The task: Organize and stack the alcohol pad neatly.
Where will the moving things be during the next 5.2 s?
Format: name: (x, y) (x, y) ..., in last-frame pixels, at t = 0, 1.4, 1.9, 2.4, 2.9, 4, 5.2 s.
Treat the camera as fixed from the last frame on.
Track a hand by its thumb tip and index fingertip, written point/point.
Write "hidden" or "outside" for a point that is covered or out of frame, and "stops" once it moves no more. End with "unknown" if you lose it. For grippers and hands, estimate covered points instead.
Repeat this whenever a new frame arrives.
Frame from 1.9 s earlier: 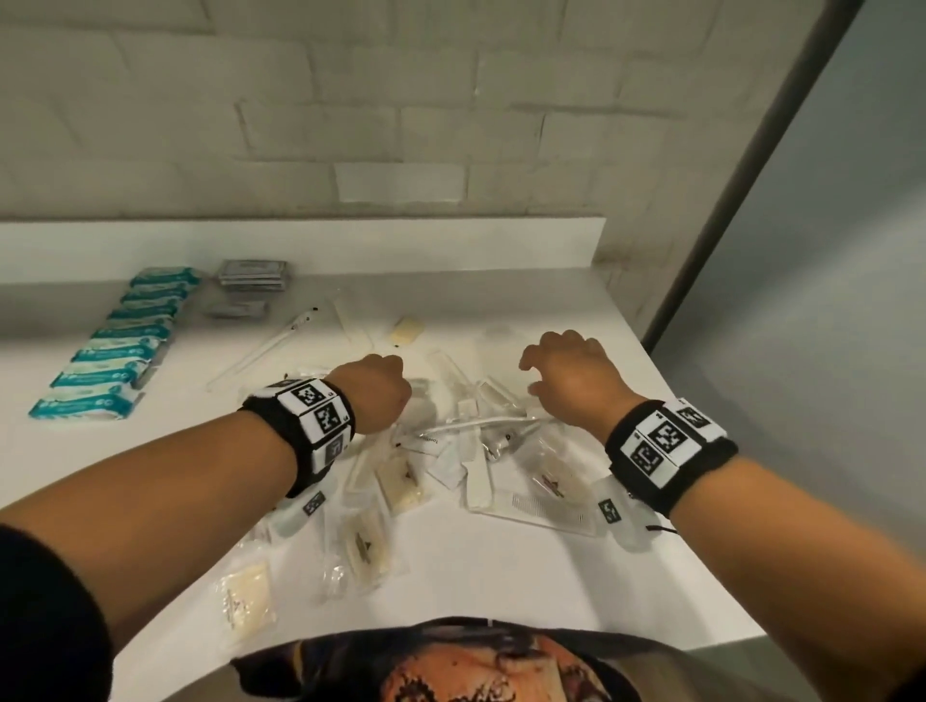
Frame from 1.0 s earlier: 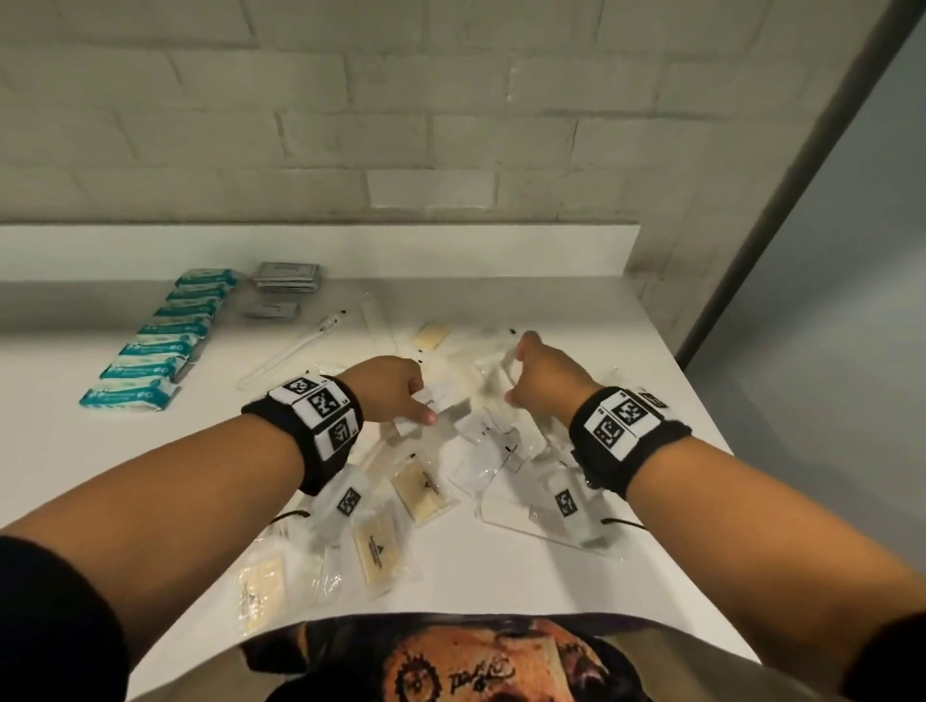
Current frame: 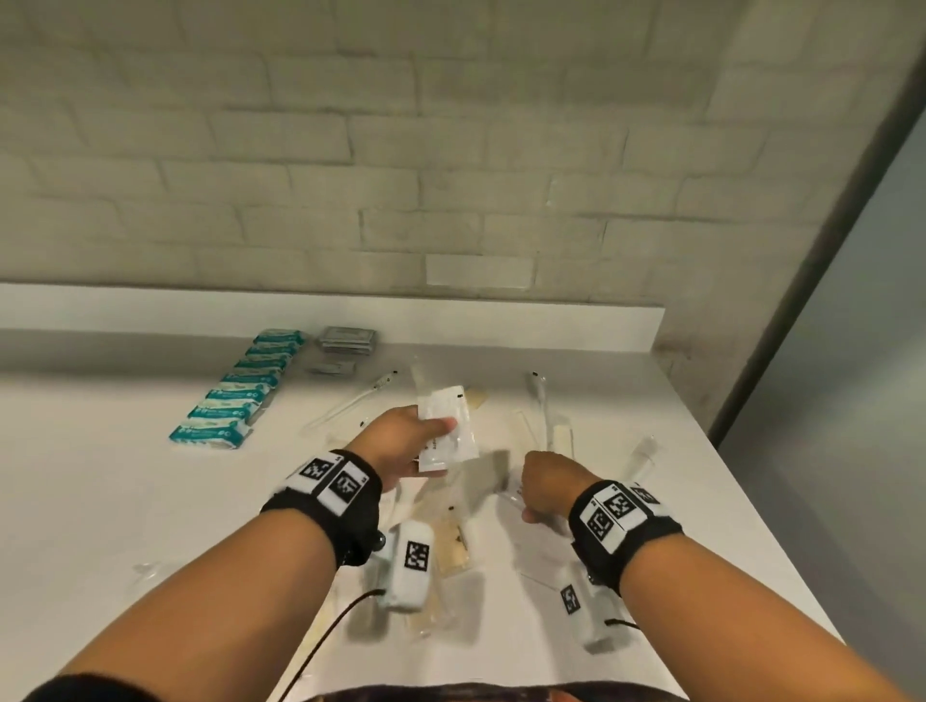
white alcohol pad packets: (446, 427) (325, 389) (297, 391) (309, 406) (285, 391) (331, 350) (337, 359)
left hand: (455, 423)/(454, 425) (338, 401)/(347, 381) (285, 338)/(342, 353) (336, 374)/(352, 389) (300, 365)/(312, 358) (321, 355)/(331, 346) (330, 369)/(331, 362)
right hand: (524, 512)/(534, 483) (349, 395)/(355, 378) (383, 352)/(376, 343) (324, 399)/(304, 336) (279, 419)/(306, 335) (335, 340)/(345, 352) (350, 367)/(354, 368)

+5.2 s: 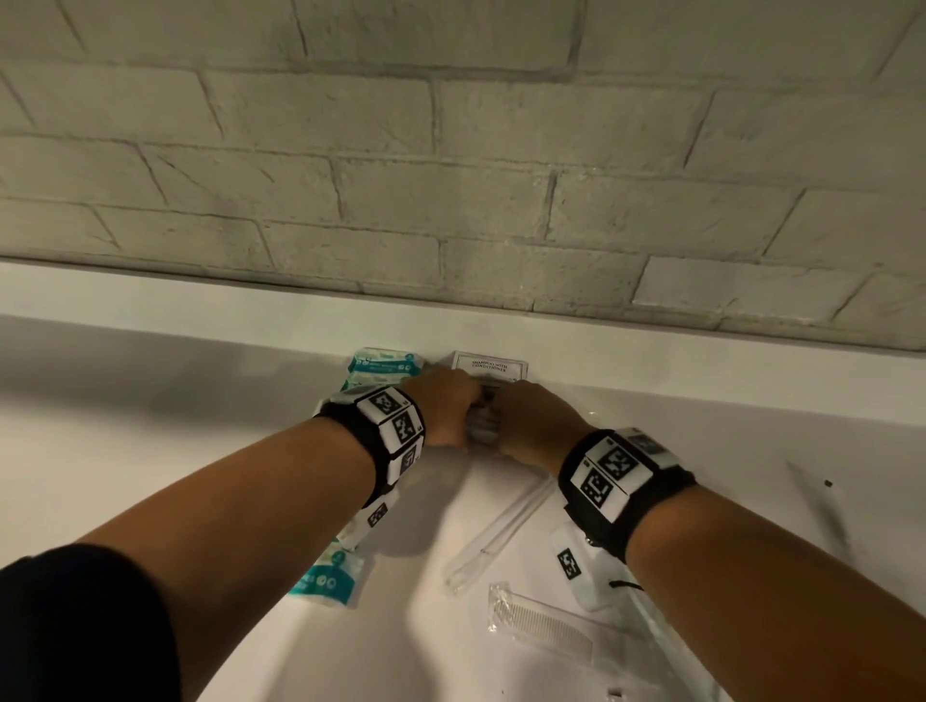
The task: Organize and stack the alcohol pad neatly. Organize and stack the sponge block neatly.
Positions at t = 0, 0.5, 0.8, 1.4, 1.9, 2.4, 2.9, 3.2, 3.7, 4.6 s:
bunch of wrapped beige sponge blocks: hidden hidden hidden (687, 602) (699, 609) (750, 675) outside outside outside outside
left hand: (473, 440)/(472, 422) (477, 450)/(475, 423) (472, 452)/(473, 416) (572, 420)/(581, 406) (584, 645)/(602, 579) outside/(506, 662) outside outside outside outside
right hand: (499, 432)/(501, 428) (489, 433)/(489, 422) (488, 445)/(489, 420) (719, 503)/(675, 482) (775, 571)/(749, 545) outside/(744, 653) outside outside outside outside

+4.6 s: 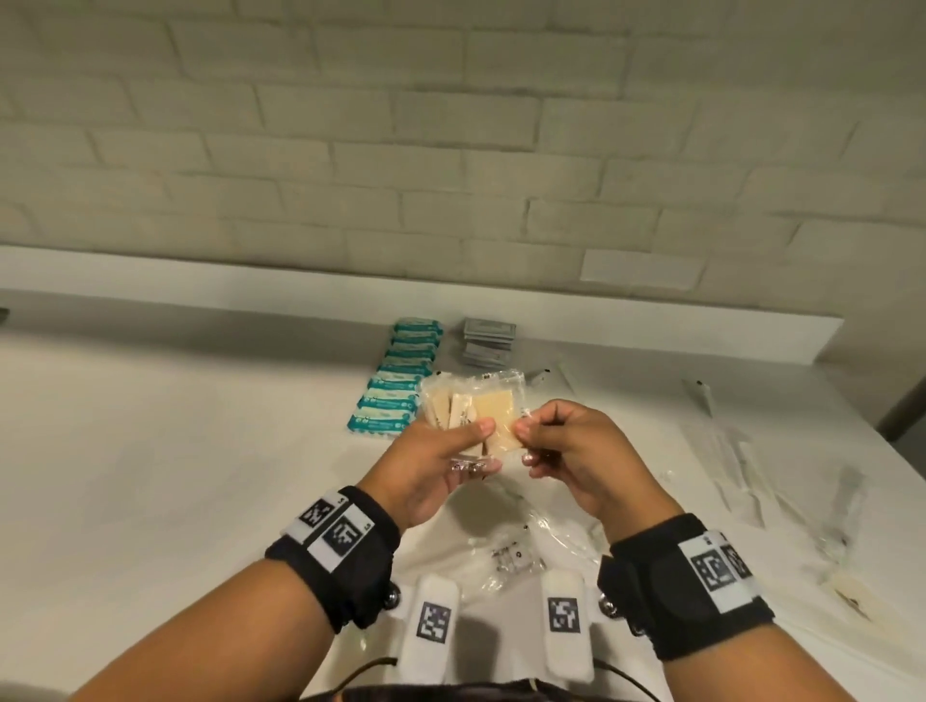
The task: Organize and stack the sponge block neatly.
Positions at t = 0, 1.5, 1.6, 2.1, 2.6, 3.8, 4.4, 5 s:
bunch of wrapped beige sponge blocks: (475, 412) (366, 423) (376, 434) (387, 438) (340, 431) (360, 415) (341, 437) (396, 419)
left hand: (495, 428)/(495, 416) (372, 414)/(389, 422) (389, 425)/(394, 413) (408, 436)/(402, 414) (353, 443)/(366, 424) (376, 419)/(377, 398) (363, 434)/(378, 425) (372, 436)/(369, 414)
right hand: (513, 430)/(522, 432) (411, 419)/(411, 418) (415, 435)/(404, 435) (412, 436)/(413, 429) (426, 473)/(418, 465) (394, 439)/(401, 432) (420, 467)/(423, 469) (414, 414)/(413, 394)

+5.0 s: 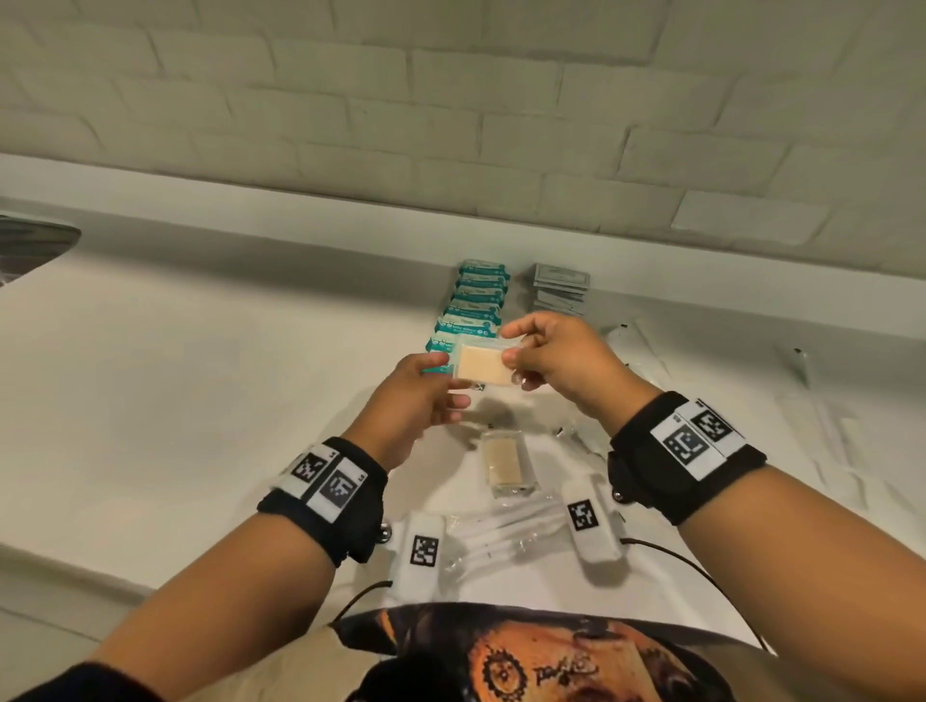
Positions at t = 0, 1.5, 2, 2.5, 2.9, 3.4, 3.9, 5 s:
bunch of wrapped beige sponge blocks: (485, 365) (475, 415) (480, 435) (505, 417) (533, 322) (527, 327) (532, 334) (529, 342)
left hand: (455, 380)/(450, 358) (476, 445)/(450, 378) (473, 459)/(478, 392) (494, 417)/(484, 366) (531, 348)/(530, 331) (523, 345)/(524, 346) (515, 346)/(529, 349) (781, 542)/(733, 519)
right hand: (502, 361)/(501, 340) (478, 437)/(489, 411) (511, 456)/(491, 426) (511, 419)/(517, 414) (532, 337)/(533, 339) (525, 343)/(529, 339) (543, 352)/(541, 350) (768, 533)/(809, 538)

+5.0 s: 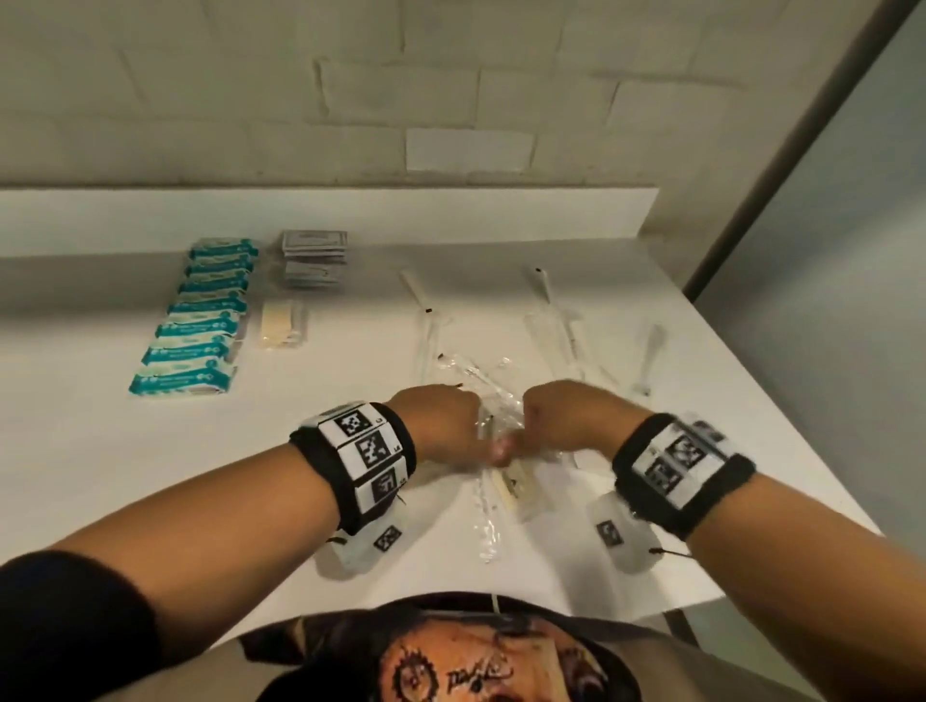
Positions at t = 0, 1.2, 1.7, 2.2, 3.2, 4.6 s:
bunch of wrapped beige sponge blocks: (515, 483) (658, 420) (552, 355) (354, 336) (118, 395) (214, 382)
left hand: (504, 455)/(468, 448) (554, 442)/(547, 434) (553, 354)/(540, 336) (372, 349)/(360, 329) (164, 393)/(183, 364) (236, 355)/(212, 322)
right hand: (498, 449)/(536, 439) (651, 443)/(643, 414) (544, 358)/(559, 345) (414, 327)/(390, 332) (281, 371)/(297, 362) (229, 355)/(234, 353)

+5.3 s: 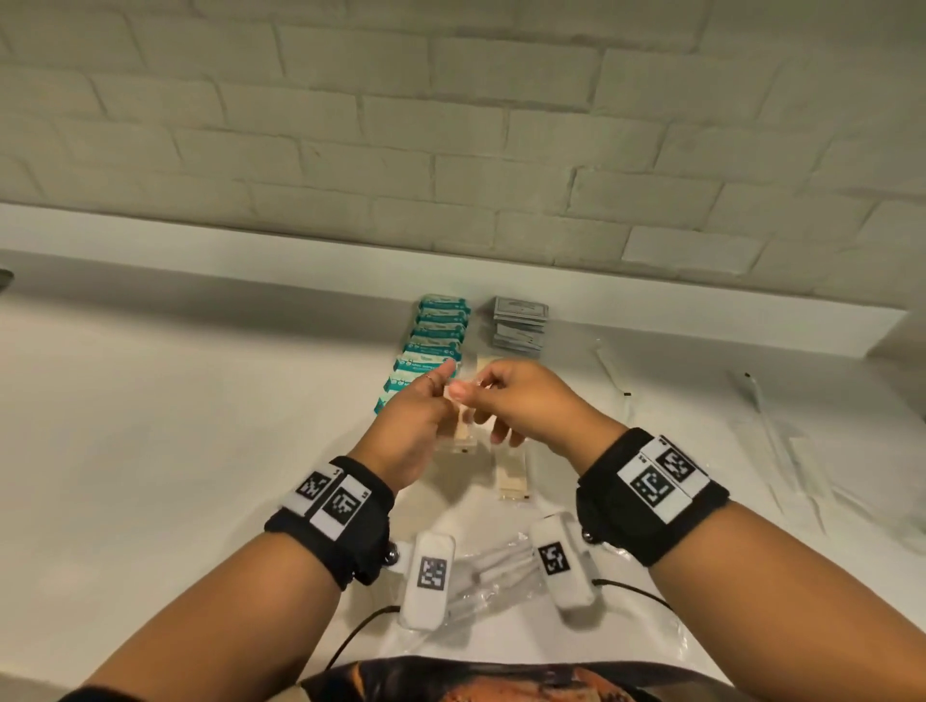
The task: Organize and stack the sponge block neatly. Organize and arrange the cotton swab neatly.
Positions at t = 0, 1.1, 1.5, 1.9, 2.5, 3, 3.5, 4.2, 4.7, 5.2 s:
bunch of wrapped beige sponge blocks: (463, 427) (520, 464) (502, 448) (509, 448) (553, 399) (526, 382) stops
bundle of wrapped cotton swabs: (489, 576) (489, 576) (489, 576) (489, 576) (489, 576) (489, 576) (489, 576) (514, 574) (683, 551) (692, 505)
long cotton swab in clear wrapper: hidden hidden hidden hidden hidden hidden hidden (623, 443) (623, 443) (652, 409)
long cotton swab in clear wrapper: hidden (726, 499) (726, 499) (726, 499) (726, 499) (726, 499) (726, 499) (726, 499) (716, 489) (752, 408)
left hand: (457, 403)/(457, 363) (509, 468)/(506, 470) (503, 461)/(487, 392) (507, 458)/(501, 409) (494, 359)/(504, 355) (494, 368)/(493, 370) (494, 358)/(499, 346) (497, 554)/(503, 536) (727, 564)/(666, 544) (665, 453)/(648, 445)
right hand: (451, 386)/(467, 399) (518, 471)/(532, 474) (518, 457)/(517, 447) (530, 454)/(527, 453) (554, 399)/(567, 400) (531, 378)/(536, 381) (540, 362)/(545, 371) (582, 577)/(566, 572) (751, 524)/(768, 511) (788, 460)/(785, 457)

